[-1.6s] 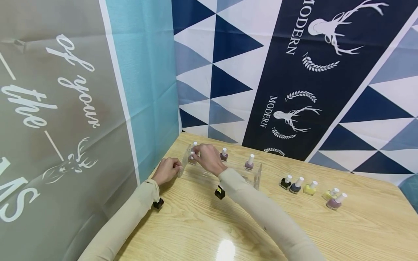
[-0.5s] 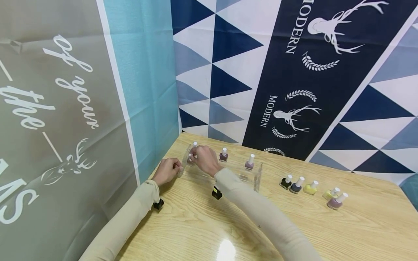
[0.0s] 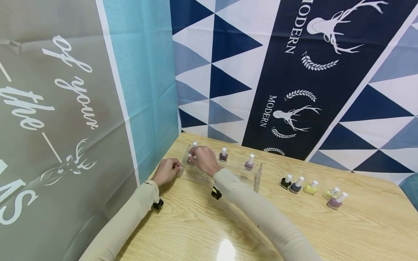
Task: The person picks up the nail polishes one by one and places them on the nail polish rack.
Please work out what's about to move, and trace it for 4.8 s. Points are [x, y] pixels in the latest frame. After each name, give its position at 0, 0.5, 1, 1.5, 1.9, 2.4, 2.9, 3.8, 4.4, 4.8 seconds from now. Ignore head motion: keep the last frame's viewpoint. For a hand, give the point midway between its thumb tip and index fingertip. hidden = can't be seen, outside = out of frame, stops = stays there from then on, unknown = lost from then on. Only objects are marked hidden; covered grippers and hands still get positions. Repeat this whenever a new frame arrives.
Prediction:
right hand: [196, 156] [214, 151] [242, 156] [276, 162] [305, 169] [335, 181] [356, 192] [353, 196] stops

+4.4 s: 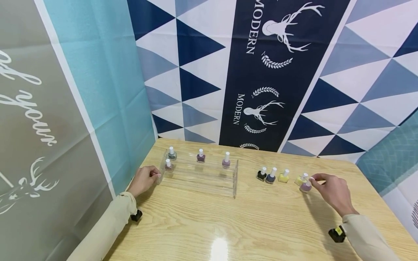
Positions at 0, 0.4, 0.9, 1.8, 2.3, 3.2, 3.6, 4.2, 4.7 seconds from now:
lilac nail polish bottle: [306, 186] [307, 186] [307, 186] [301, 183] [297, 182] [290, 181] [287, 180] [282, 178] [277, 177]
right hand: [318, 181] [318, 181] [318, 181] [312, 178] [308, 177] [302, 175] [298, 175] [293, 173] [289, 172]

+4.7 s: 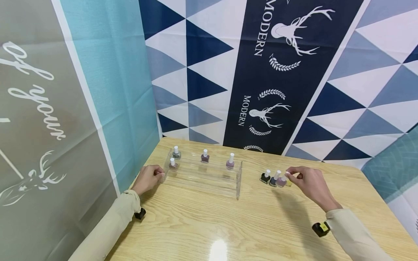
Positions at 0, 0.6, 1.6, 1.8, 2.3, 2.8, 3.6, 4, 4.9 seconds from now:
lilac nail polish bottle: [282, 180] [277, 179] [270, 177] [268, 176] [264, 174] [258, 174] [247, 170] [242, 169] [229, 166]
right hand: [293, 175] [288, 174] [280, 171] [279, 171] [273, 169] [268, 167] [257, 165] [251, 164] [238, 161]

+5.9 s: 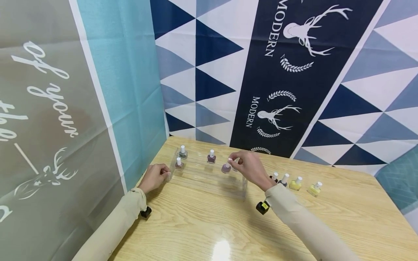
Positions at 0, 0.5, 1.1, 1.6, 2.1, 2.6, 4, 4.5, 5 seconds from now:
lilac nail polish bottle: [227, 167] [223, 166] [216, 165] [212, 165] [210, 167] stops
right hand: [235, 161] [230, 161] [224, 161] [219, 161] [216, 162] [215, 164] [226, 162] [246, 163] [269, 165]

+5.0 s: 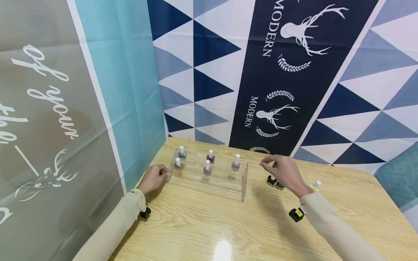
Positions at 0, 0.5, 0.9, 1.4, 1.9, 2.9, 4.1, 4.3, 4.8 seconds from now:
right hand: [268, 164] [295, 173] [305, 178] [305, 177] [305, 178] [307, 179] [306, 182] [305, 182] [303, 182]

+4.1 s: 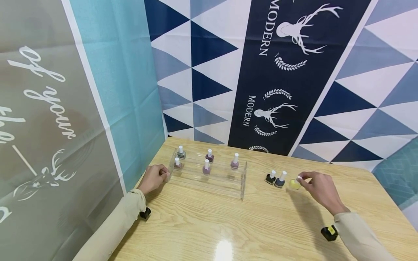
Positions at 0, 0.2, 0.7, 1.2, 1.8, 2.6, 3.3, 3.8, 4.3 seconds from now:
yellow nail polish bottle: [295, 183] [294, 184] [292, 184] [289, 184] [285, 183] [281, 182] [276, 181] [273, 179] [270, 178]
right hand: [305, 179] [304, 180] [301, 180] [299, 180] [295, 179] [290, 178] [285, 177] [282, 175] [279, 174]

